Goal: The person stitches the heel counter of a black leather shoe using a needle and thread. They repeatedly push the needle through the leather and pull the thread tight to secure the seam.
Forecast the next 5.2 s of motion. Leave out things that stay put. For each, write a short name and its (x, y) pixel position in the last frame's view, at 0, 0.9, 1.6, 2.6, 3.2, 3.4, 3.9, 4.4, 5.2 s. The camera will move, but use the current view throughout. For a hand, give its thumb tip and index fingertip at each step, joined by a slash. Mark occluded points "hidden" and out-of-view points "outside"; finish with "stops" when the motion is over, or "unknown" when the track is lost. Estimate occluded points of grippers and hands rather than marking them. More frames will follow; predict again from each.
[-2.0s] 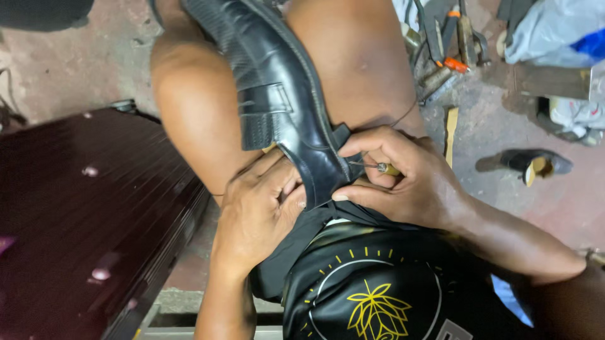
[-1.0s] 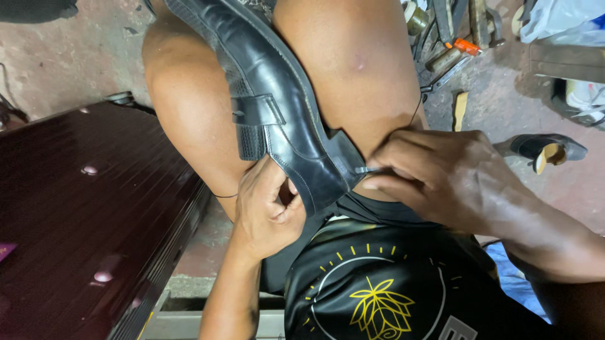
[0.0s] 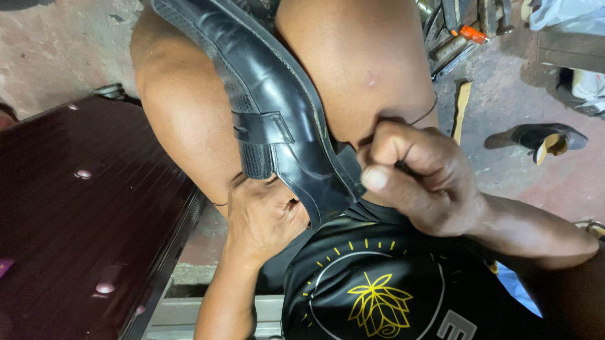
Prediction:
black leather loafer: (272, 115) (275, 126) (286, 115) (269, 92) (276, 69) (288, 55) (293, 36) (288, 29) (299, 53)
wooden-handled stitching awl: (402, 167) (386, 183) (352, 163) (324, 112) (330, 110) (340, 112) (340, 119) (336, 118) (342, 108)
black thread: (423, 115) (428, 103) (233, 190) stops
left hand: (313, 192)/(309, 186) (293, 200)/(284, 170) (140, 49)/(121, 34) (256, 73)/(237, 90) (256, 79)/(242, 95) (266, 79)/(250, 100) (270, 80)/(239, 103) (265, 74)/(225, 99) (311, 58)/(269, 54)
right hand: (372, 178)/(395, 187) (340, 238)/(341, 126) (327, 159)/(315, 107) (302, 128)/(298, 81) (297, 138)/(306, 76) (299, 148)/(315, 74) (291, 158)/(321, 78) (288, 156)/(314, 75) (305, 136)/(327, 75)

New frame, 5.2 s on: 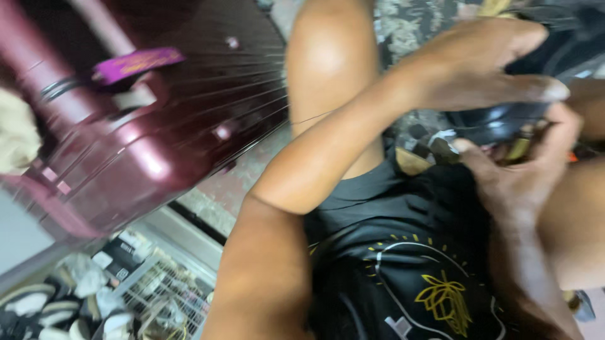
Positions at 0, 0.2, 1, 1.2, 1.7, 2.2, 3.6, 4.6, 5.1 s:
black leather loafer: (534, 80) (513, 93) outside outside (575, 61) (530, 66) (543, 49) (491, 67) (487, 69)
wooden-handled stitching awl: (521, 144) (520, 141) outside outside outside (514, 176) hidden (512, 161) (528, 167)
black thread: (310, 118) (310, 118) outside outside (576, 138) (565, 129) stops
left hand: (556, 89)/(503, 65) (544, 97)/(532, 65) (533, 36)/(521, 39) (541, 57)/(530, 57) (511, 129)/(513, 114) (481, 136)/(489, 109) (511, 131)/(506, 121) (434, 144)/(430, 136) (435, 136)/(434, 132)
right hand: (460, 146)/(531, 111) (462, 140)/(517, 115) outside outside outside (525, 196)/(524, 168) (536, 184)/(526, 153) (512, 165)/(540, 170) (502, 157)/(525, 156)

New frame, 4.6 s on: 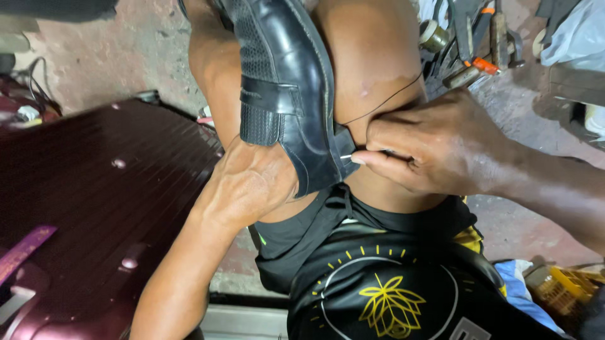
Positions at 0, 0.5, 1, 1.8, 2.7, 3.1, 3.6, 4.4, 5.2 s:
black leather loafer: (288, 90) (288, 91) (293, 93) (306, 95) (304, 110) (304, 106) (303, 94) (299, 96) (300, 98)
wooden-handled stitching awl: (359, 156) (374, 153) (390, 150) (368, 156) (366, 164) (367, 161) (396, 157) (442, 150) (387, 175)
black thread: (386, 102) (386, 102) (385, 106) (396, 105) (392, 106) (393, 103) (390, 99) (383, 154) (350, 166)
left hand: (301, 169)/(293, 165) (297, 162)/(296, 158) (299, 186)/(291, 179) (305, 157)/(307, 158) (309, 175)/(316, 168) (312, 174)/(319, 169) (317, 173)/(313, 167) (348, 203)/(336, 198) (306, 185)/(287, 166)
right hand: (361, 160)/(386, 150) (342, 162)/(361, 149) (356, 157)/(374, 149) (379, 165)/(387, 156) (391, 171)/(386, 159) (373, 175)/(389, 156) (380, 164)/(444, 130) (411, 167)/(465, 153) (373, 155)/(369, 142)

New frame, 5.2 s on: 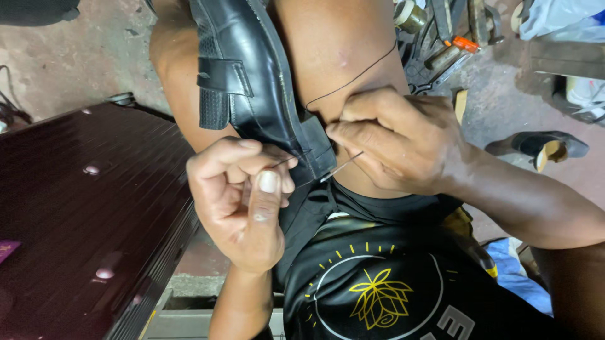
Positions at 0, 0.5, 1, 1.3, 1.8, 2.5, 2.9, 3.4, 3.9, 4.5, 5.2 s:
wooden-handled stitching awl: (354, 158) (369, 157) (378, 163) (429, 83) (406, 135) (353, 168) (345, 160) (343, 157) (352, 154) (362, 148) (373, 140)
black thread: (317, 151) (309, 158) (326, 175) (352, 122) (352, 115) (372, 98) (225, 181) (241, 178) (211, 150) (395, 88) (354, 144)
left hand: (268, 173)/(247, 154) (267, 174)/(245, 152) (349, 192)/(322, 119) (347, 190)/(297, 116) (347, 176)/(288, 89) (256, 194)/(248, 186) (199, 193)/(212, 186) (161, 182)/(157, 216) (267, 172)/(257, 149) (273, 151)/(261, 154) (271, 172)/(269, 142)
right hand: (340, 138)/(333, 124) (358, 166)/(358, 168) (347, 192)/(353, 182) (406, 91)/(409, 76) (422, 127)/(401, 106) (316, 211)/(318, 141) (300, 189)/(307, 133) (296, 177)/(308, 138) (312, 184)/(324, 125) (313, 194)/(319, 108) (340, 176)/(342, 102)

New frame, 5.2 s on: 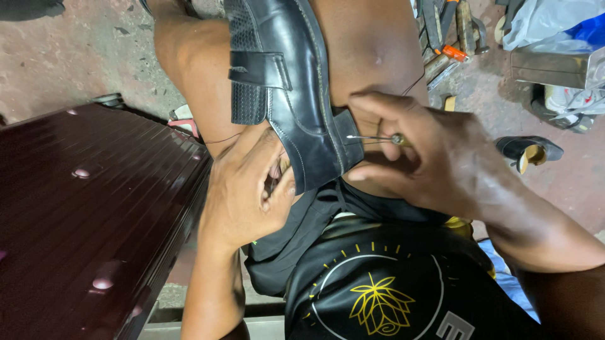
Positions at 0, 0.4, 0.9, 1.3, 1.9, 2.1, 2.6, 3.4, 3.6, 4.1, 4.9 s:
black leather loafer: (285, 80) (292, 78) (286, 73) (283, 72) (281, 70) (280, 71) (280, 72) (287, 75) (285, 75) (280, 76) (301, 72)
wooden-handled stitching awl: (395, 139) (455, 132) (402, 116) (424, 126) (362, 132) (362, 129) (356, 128) (362, 123) (357, 124) (372, 121) (397, 116)
black thread: (373, 144) (390, 144) (428, 69) (224, 129) (404, 58) (404, 58) (404, 58) (404, 58) (404, 58) (404, 58) (252, 183)
left hand: (292, 172)/(292, 141) (295, 150)/(282, 163) (287, 160)/(284, 164) (302, 152)/(283, 149) (290, 154)/(288, 136) (295, 150)/(292, 134) (291, 156)/(286, 148) (299, 159)/(287, 160) (294, 160)/(280, 170) (294, 151)/(280, 158) (185, 197)/(199, 195)
right hand: (359, 175)/(364, 101) (418, 156)/(432, 152) (378, 127)/(389, 138) (414, 92)/(403, 106) (409, 140)/(378, 126) (403, 136)/(372, 121) (407, 148)/(371, 119) (381, 130)/(386, 116) (374, 133)/(383, 117) (354, 129)/(360, 115) (362, 125)/(384, 114)

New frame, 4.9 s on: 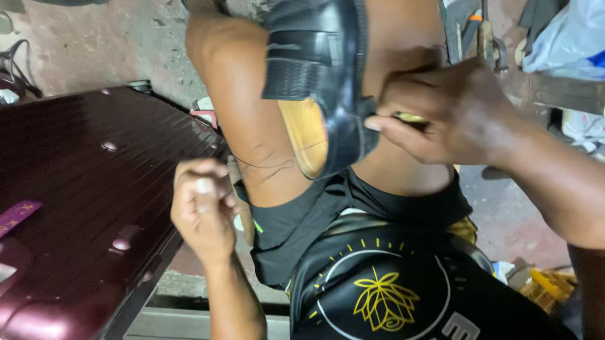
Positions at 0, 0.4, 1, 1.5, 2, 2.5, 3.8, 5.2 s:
black leather loafer: (323, 71) (333, 64) (321, 66) (314, 70) (313, 77) (311, 76) (313, 62) (304, 50)
wooden-handled stitching awl: (406, 118) (419, 112) (375, 122) (368, 125) (363, 127) (362, 127) (435, 133) (441, 151)
black thread: (269, 164) (279, 165) (309, 145) hidden hidden hidden (388, 124) (380, 163)
left hand: (207, 173)/(219, 173) (269, 182)/(248, 162) (286, 131)/(298, 119) (315, 140)/(319, 131) (317, 136)/(312, 137) (319, 141)/(327, 129) (319, 150)/(307, 139) (363, 163)/(365, 102)
right hand: (374, 124)/(395, 115) (386, 122)/(402, 114) (382, 130)/(390, 118) (379, 133)/(385, 122) (383, 131)/(380, 125) (370, 142)/(384, 120) (415, 144)/(436, 124) (395, 175)/(398, 166)

